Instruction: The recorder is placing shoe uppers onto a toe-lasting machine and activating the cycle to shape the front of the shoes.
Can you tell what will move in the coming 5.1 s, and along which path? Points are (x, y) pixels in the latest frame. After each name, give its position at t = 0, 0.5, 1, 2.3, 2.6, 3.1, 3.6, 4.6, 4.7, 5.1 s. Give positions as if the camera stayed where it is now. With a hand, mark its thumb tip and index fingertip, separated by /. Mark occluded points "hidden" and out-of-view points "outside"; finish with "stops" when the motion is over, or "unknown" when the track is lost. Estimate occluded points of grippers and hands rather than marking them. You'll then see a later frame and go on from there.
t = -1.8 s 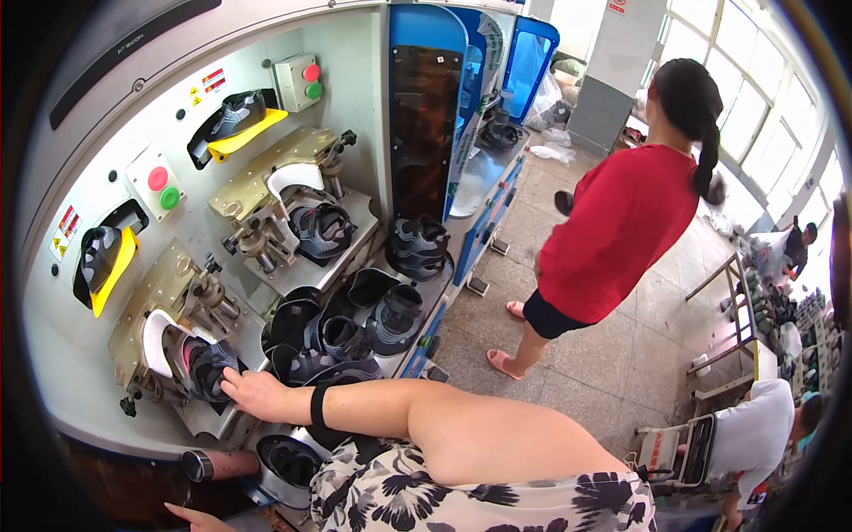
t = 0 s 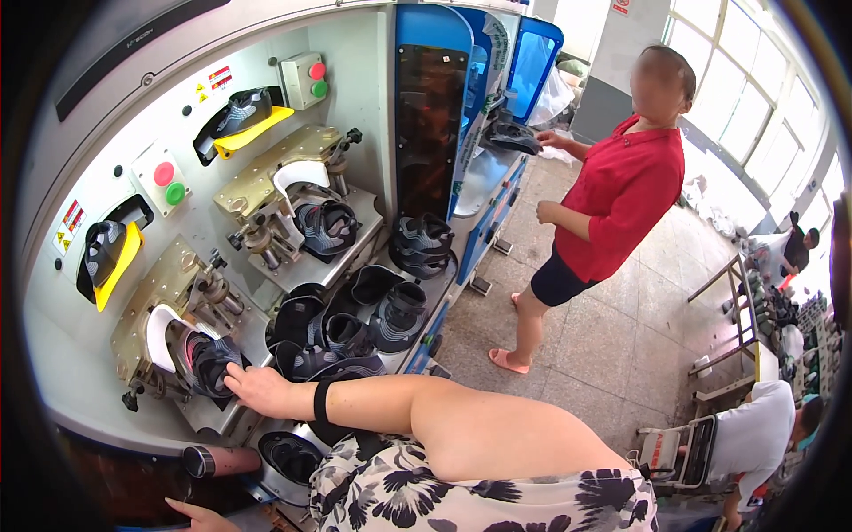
black striped shoe upper: hidden (202, 367) (158, 410) (266, 467) (266, 458) (193, 501) stops
black striped shoe upper: (102, 250) (102, 250) (102, 250) (102, 250) (102, 250) (104, 256) (190, 367) (204, 366) stops
left hand: (164, 495)/(158, 520) (171, 503)/(165, 515) (180, 500)/(171, 506) (289, 470)/(304, 474) (287, 468)/(298, 474) (279, 430)/(272, 430) (215, 417)/(229, 399) (216, 393)/(234, 382) stops

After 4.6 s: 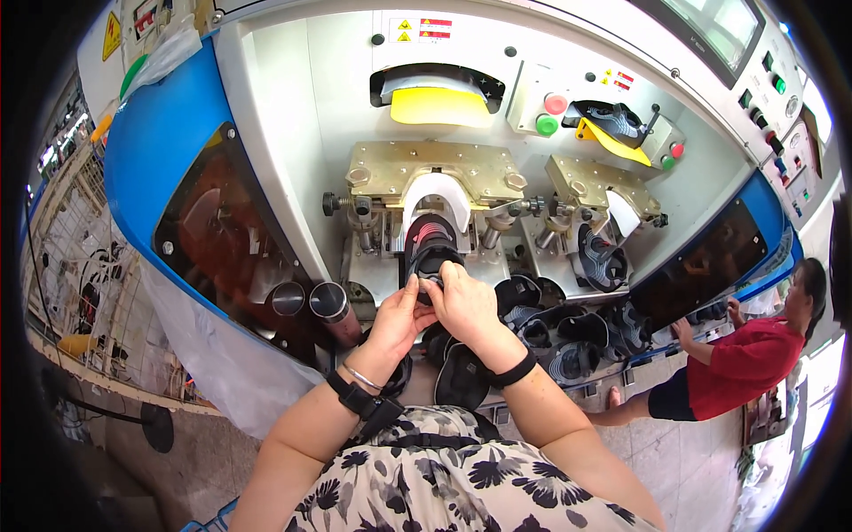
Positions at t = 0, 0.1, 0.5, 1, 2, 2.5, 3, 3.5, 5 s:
black striped shoe upper: (574, 359) (574, 359) (574, 359) (574, 359) (602, 317) (508, 351) (393, 279) (425, 310) (442, 86)
left hand: (410, 276)/(433, 285) (410, 276)/(432, 284) (410, 276)/(431, 285) (414, 285)/(428, 293) (392, 276)/(406, 285) (424, 304)/(468, 321) (347, 302)/(356, 267) (372, 293)/(363, 244) (392, 350)/(394, 354)
right hand: (424, 282)/(447, 279) (425, 282)/(447, 280) (425, 284)/(446, 280) (437, 285)/(457, 247) (624, 323)/(619, 322) (549, 299)/(517, 304) (420, 399)/(422, 353) (491, 372)/(487, 363) (546, 175)/(547, 161)

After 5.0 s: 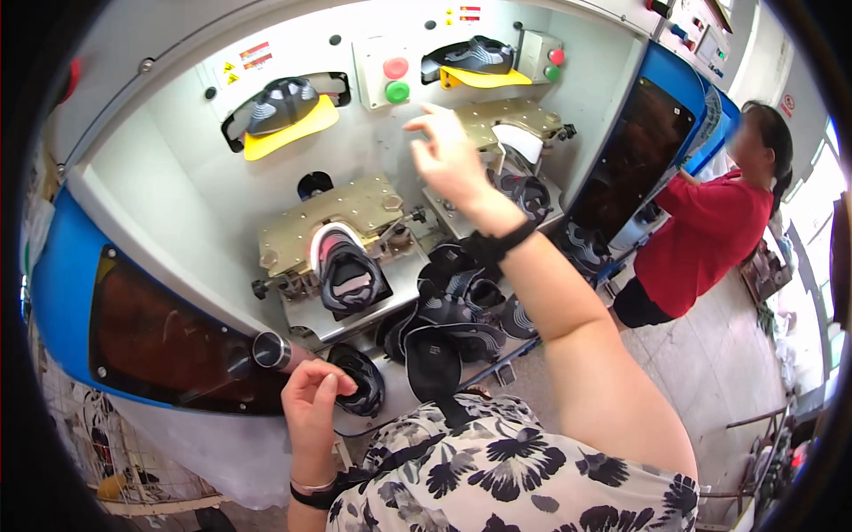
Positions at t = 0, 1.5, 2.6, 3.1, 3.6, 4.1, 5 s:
black striped shoe upper: (526, 197) (479, 289) (589, 246) stops
black striped shoe upper: (477, 56) (477, 56) (477, 56) (477, 56) (478, 63) (478, 99) (516, 214)
left hand: (332, 373)/(337, 376) (481, 330)/(455, 304) (326, 384)/(323, 395) (428, 355)/(428, 372) (450, 366)/(451, 382) (506, 325)/(506, 334) (526, 231)/(534, 231)
right hand: (419, 141)/(415, 128) (536, 345)/(534, 334) (560, 337)/(563, 331) (613, 226)/(616, 223) (538, 72)/(534, 62) (514, 129)/(519, 118) (549, 237)/(552, 230)

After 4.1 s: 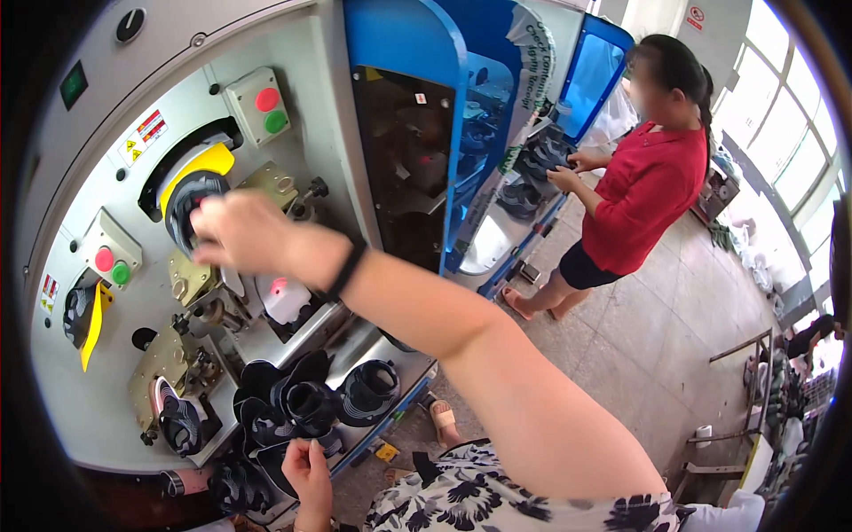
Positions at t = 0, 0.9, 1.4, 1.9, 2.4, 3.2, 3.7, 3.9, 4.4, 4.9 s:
black striped shoe upper: (197, 213) (282, 322) (277, 303) (274, 299) (274, 296) (278, 294) (284, 303) (287, 299) (288, 299) (298, 299)
left hand: (311, 444)/(314, 452) (291, 347)/(306, 338) (274, 324)/(299, 325) (269, 318)/(298, 326) (272, 319)/(298, 327) (277, 325)/(300, 329) (280, 324)/(301, 328) (276, 325)/(297, 331) (278, 317)/(298, 325) (291, 321)/(309, 319)
right hand: (198, 269)/(208, 241) (309, 353)/(315, 338) (288, 324)/(302, 318) (281, 317)/(298, 314) (284, 317)/(300, 314) (288, 325)/(302, 320) (280, 282)/(277, 267) (310, 274)/(316, 283) (433, 386)/(432, 374) (429, 388)/(425, 384)

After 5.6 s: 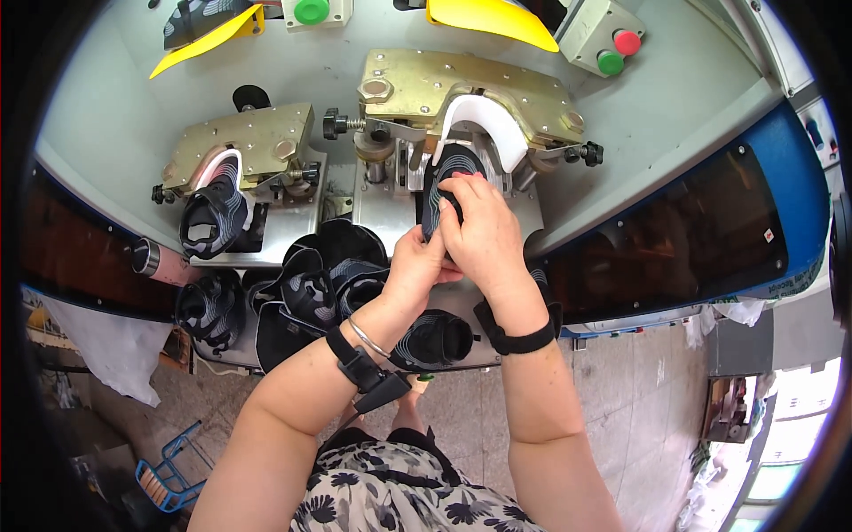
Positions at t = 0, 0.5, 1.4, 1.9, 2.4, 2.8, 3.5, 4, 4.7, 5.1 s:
black striped shoe upper: (453, 190) (454, 187) (454, 200) (452, 199) (447, 207) (459, 205) stops
black striped shoe upper: (433, 339) (433, 339) (433, 339) (433, 339) (433, 339) (432, 329) (521, 18) outside stops
left hand: (446, 216)/(453, 235) (447, 220)/(449, 237) (454, 222)/(449, 236) (455, 231)/(443, 238) (414, 301)/(414, 299) (278, 352)/(286, 355) (249, 358)/(259, 360) (217, 400)/(224, 387) (235, 374)/(247, 375) (225, 359)/(236, 360)
right hand: (446, 205)/(450, 186) (449, 207)/(449, 191) (451, 182)/(459, 175) (452, 190)/(459, 170) (452, 205)/(466, 170) (475, 350)/(470, 338) (539, 30)/(543, 18) (565, 84)/(581, 76) (380, 278)/(369, 275) (231, 286)/(210, 256)

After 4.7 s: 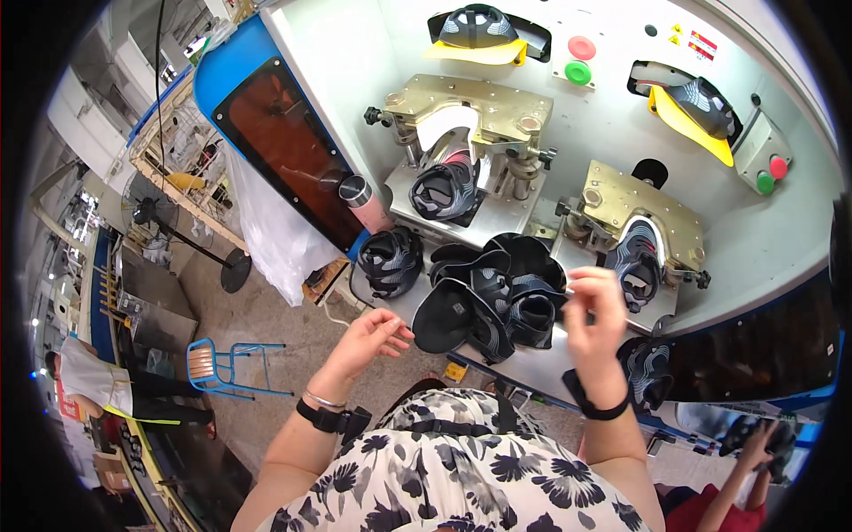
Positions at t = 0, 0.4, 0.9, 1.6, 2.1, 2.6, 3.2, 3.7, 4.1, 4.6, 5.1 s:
black striped shoe upper: (445, 189) (445, 189) (450, 184) (424, 262) (406, 264) (388, 252) (392, 276) stops
black striped shoe upper: (477, 27) (477, 27) (477, 27) (477, 27) (477, 27) (477, 27) (467, 49) (433, 183) (444, 182) stops
left hand: (395, 320)/(402, 326) (394, 304)/(400, 310) (369, 263)/(375, 269) (367, 297)/(383, 237) (344, 251)/(353, 241) (357, 265)/(357, 235) (362, 218)/(370, 225) (419, 205)/(436, 209) (429, 198)/(442, 208) stops
right hand: (576, 294)/(574, 287) (447, 250)/(443, 219) (436, 215)/(456, 207) (423, 320)/(411, 299) (380, 295)/(390, 277) (370, 237)/(379, 225) (463, 50)/(493, 49) (429, 214)/(443, 214) (433, 203)/(450, 210) stops

